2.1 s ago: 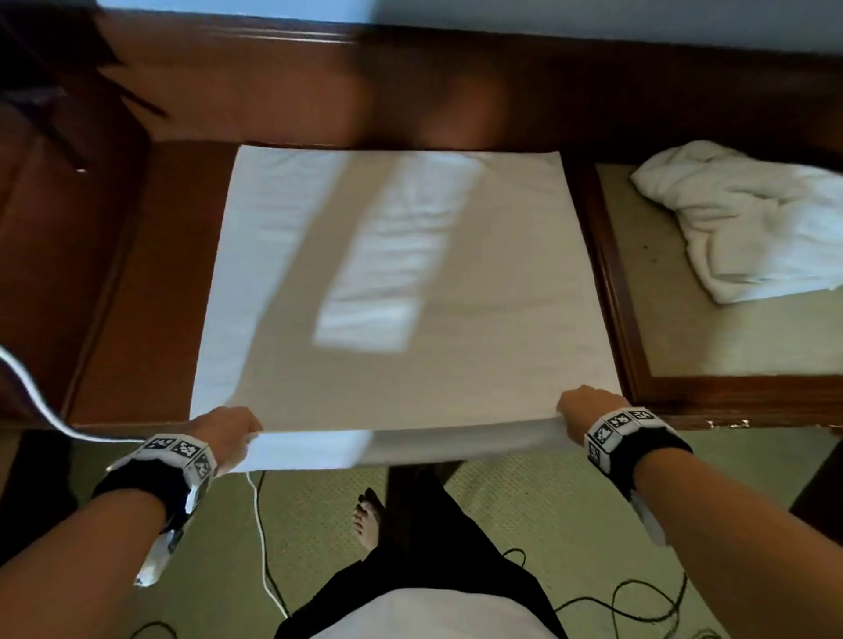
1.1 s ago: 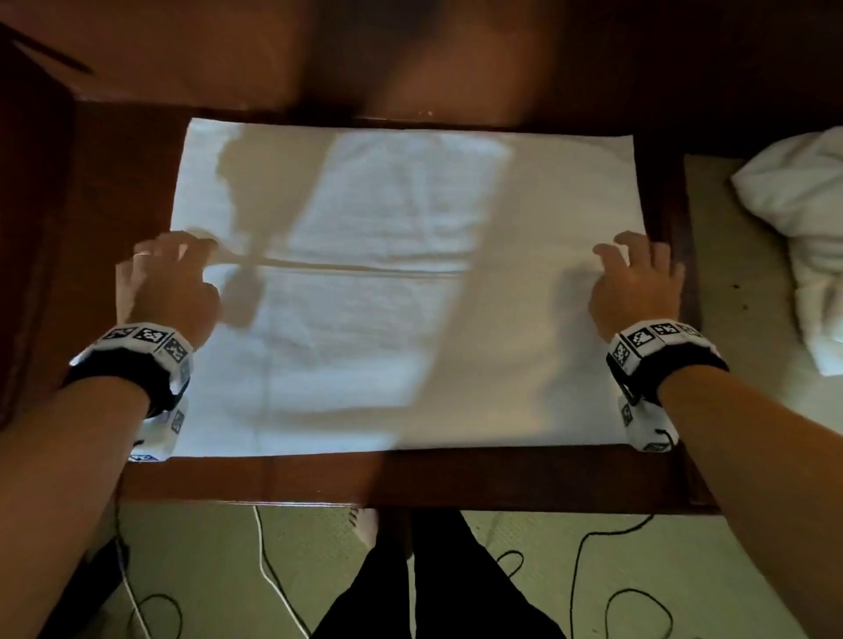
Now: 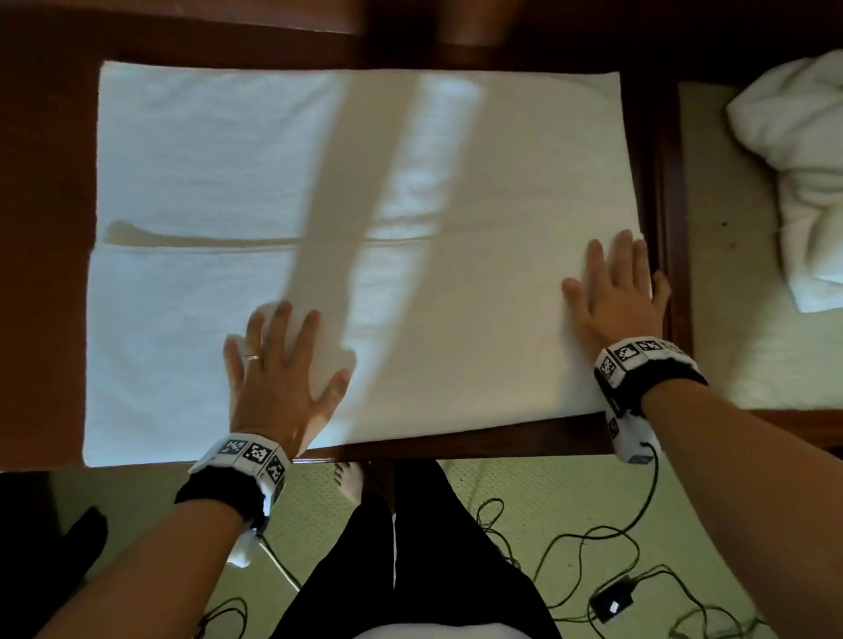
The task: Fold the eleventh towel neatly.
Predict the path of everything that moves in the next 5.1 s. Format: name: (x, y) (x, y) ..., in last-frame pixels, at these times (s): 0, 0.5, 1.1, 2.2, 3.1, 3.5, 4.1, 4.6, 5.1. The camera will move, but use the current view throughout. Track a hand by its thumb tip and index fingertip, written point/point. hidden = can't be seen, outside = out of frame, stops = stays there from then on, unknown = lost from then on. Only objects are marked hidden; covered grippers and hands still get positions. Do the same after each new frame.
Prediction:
white towel with gold hotel lettering: (366, 257) (384, 255) (381, 282) (407, 259) (386, 331) (382, 313) (386, 313) (389, 324) (392, 331)
left hand: (342, 377)/(312, 321) (210, 316)/(169, 271) (260, 316)/(243, 291) (255, 105)/(249, 96) (255, 428)/(260, 406) (279, 403)/(285, 363) (243, 419)/(248, 378) (172, 460)/(172, 426) (175, 437)/(120, 389)
right hand: (572, 282)/(597, 245) (438, 338)/(444, 279) (458, 303)/(474, 278) (551, 93)/(553, 78) (574, 390)/(581, 373) (581, 384)/(566, 344) (588, 382)/(572, 331) (470, 399)/(460, 371) (422, 410)/(416, 360)

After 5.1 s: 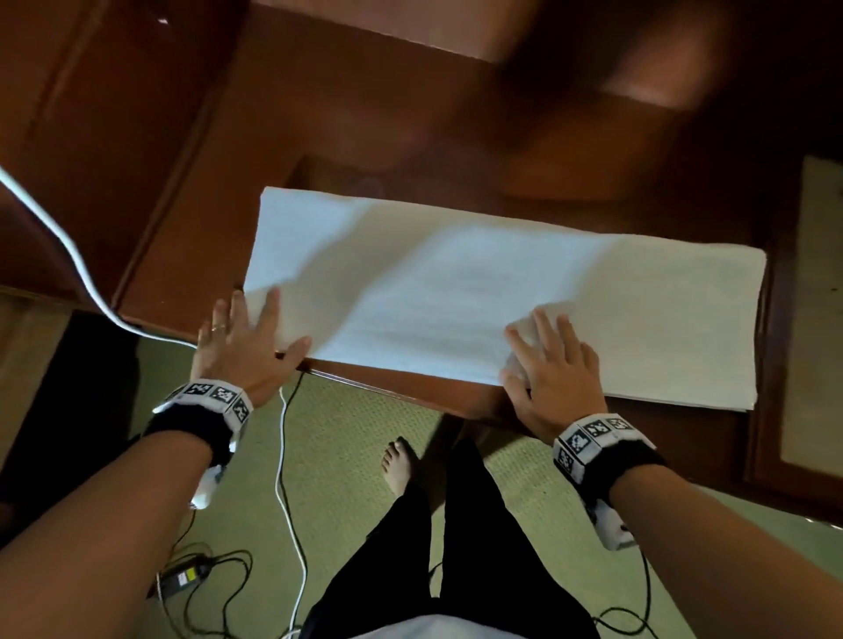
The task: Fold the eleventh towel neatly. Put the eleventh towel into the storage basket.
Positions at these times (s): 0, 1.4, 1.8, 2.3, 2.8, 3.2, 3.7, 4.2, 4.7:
white towel with gold hotel lettering: (501, 300) (466, 289) (670, 234) (645, 234) (632, 273) (621, 284) (631, 284) (626, 283) (616, 287)
left hand: (303, 338)/(273, 290) (431, 303)/(414, 256) (471, 313)/(459, 292) (483, 242)/(471, 241) (497, 298)/(532, 284) (483, 329)/(505, 312) (568, 314)/(571, 282) (607, 252)/(622, 206) (603, 255)/(600, 182)
right hand: (512, 374)/(512, 333) (689, 342)/(697, 344) outside (618, 296)/(647, 259) (635, 407)/(629, 374) (611, 434)/(619, 414) (628, 349)/(637, 346) (680, 305)/(709, 290) (680, 312)/(728, 298)

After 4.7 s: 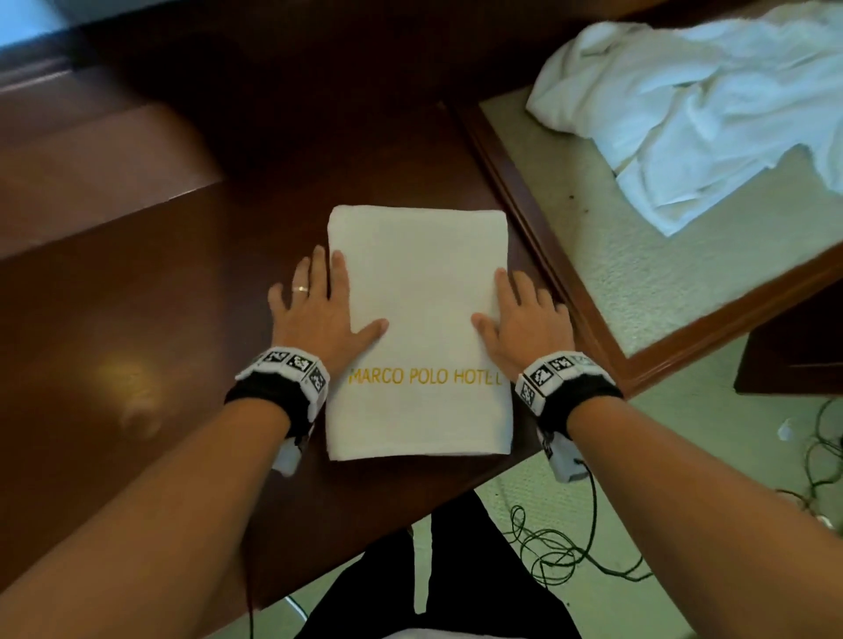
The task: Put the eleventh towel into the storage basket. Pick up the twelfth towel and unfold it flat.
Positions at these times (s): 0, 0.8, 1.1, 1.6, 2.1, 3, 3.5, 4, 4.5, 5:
white towel with gold hotel lettering: (419, 329) (500, 362) (772, 298) outside outside outside outside outside outside outside
left hand: (386, 319)/(336, 257) (479, 387)/(440, 347) (719, 296)/(698, 277) outside outside outside outside outside outside outside
right hand: (478, 316)/(503, 274) (557, 363)/(578, 357) (794, 308)/(805, 316) outside outside outside outside outside unknown

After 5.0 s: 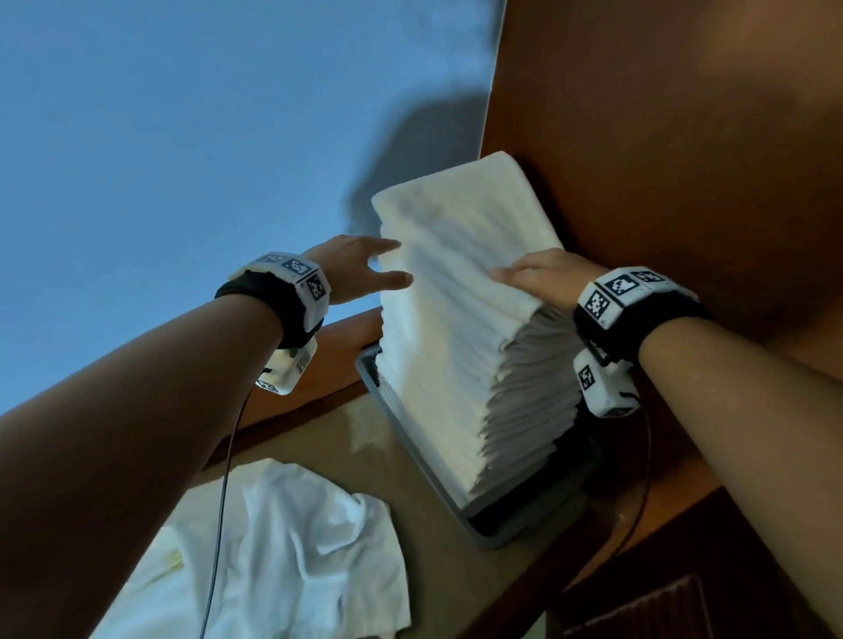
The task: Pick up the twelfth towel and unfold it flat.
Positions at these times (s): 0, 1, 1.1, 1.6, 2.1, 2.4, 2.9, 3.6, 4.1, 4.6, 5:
white towel with gold hotel lettering: (257, 560) (257, 560) (257, 560) (170, 587) outside hidden hidden hidden hidden hidden hidden
left hand: (411, 275)/(397, 241) (90, 610)/(100, 585) (100, 577)/(116, 546) (149, 560)/(178, 541) outside unknown
right hand: (491, 273)/(513, 282) (180, 578)/(206, 581) (180, 579)/(218, 566) (197, 599)/(210, 565) outside unknown

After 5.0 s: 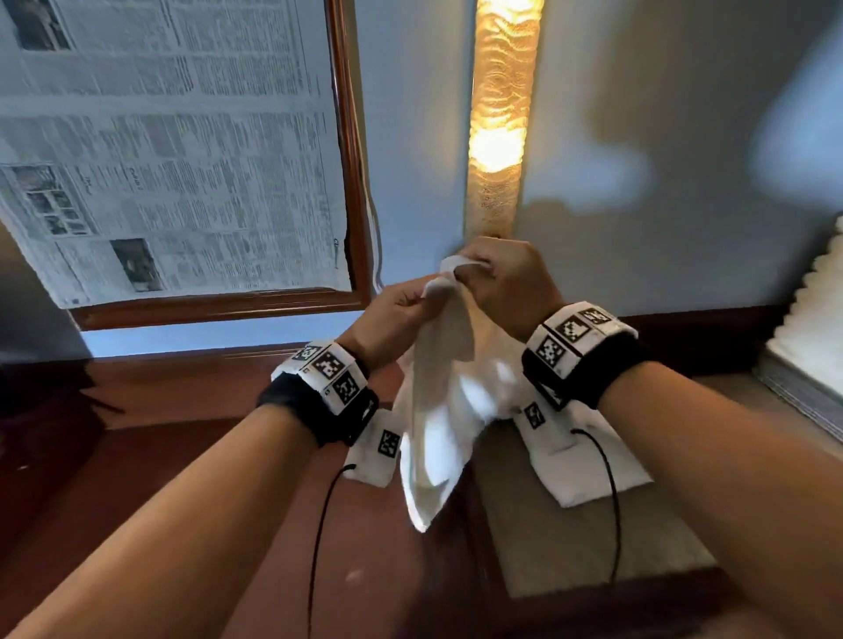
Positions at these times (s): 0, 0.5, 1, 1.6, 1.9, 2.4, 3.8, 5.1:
white towel with gold hotel lettering: (448, 382) (459, 407) (549, 418) (565, 414) (588, 412) (511, 490) outside hidden
left hand: (443, 289)/(454, 303) (426, 296)/(439, 320) (538, 291)/(545, 314) (543, 290)/(559, 311) (546, 288)/(569, 303) (423, 293)/(443, 335) outside unknown
right hand: (458, 264)/(464, 282) (559, 412)/(557, 427) (551, 293)/(561, 309) (605, 364)/(595, 369) (581, 285)/(607, 306) (573, 402)/(578, 418) (132, 606)/outside unknown

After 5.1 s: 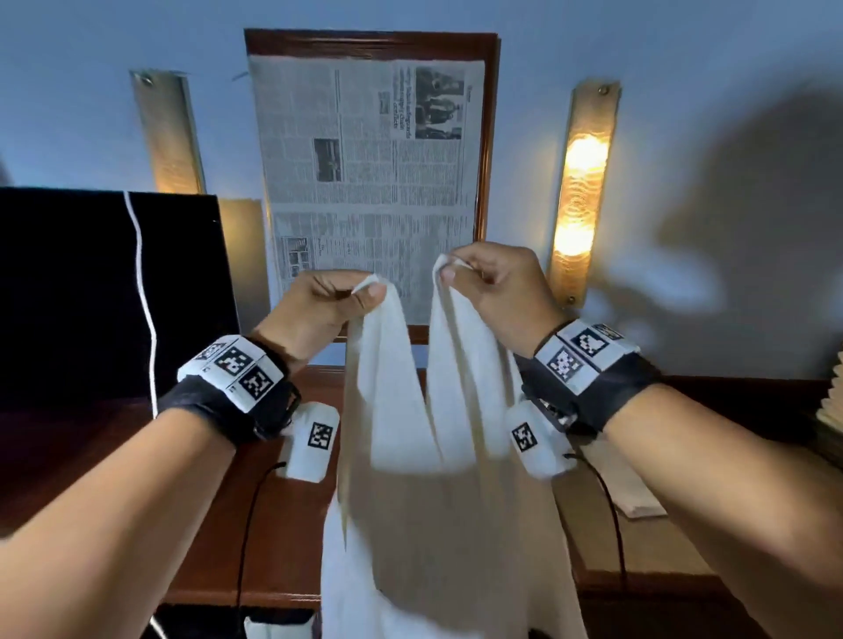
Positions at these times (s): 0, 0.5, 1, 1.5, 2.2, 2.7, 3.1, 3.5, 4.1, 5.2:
white towel with gold hotel lettering: (435, 494) (427, 411) (419, 436) (448, 503) (456, 470) (452, 474) (442, 484) (421, 483) (415, 501) (525, 531)
left hand: (382, 284)/(396, 290) (402, 231)/(418, 242) (416, 280)/(416, 294) (449, 334)/(428, 359) (414, 303)/(430, 312) (371, 313)/(379, 317) (444, 356)/(449, 365) (434, 357)/(435, 369) (385, 344)/(390, 354) (515, 394)/(521, 399)
right hand: (447, 269)/(447, 275) (417, 212)/(415, 224) (425, 254)/(425, 269) (447, 324)/(458, 327) (512, 494)/(521, 507) (599, 513)/(595, 516) (447, 385)/(448, 394) (461, 392)/(460, 400) (515, 565)/(524, 583) (526, 393)/(520, 392)

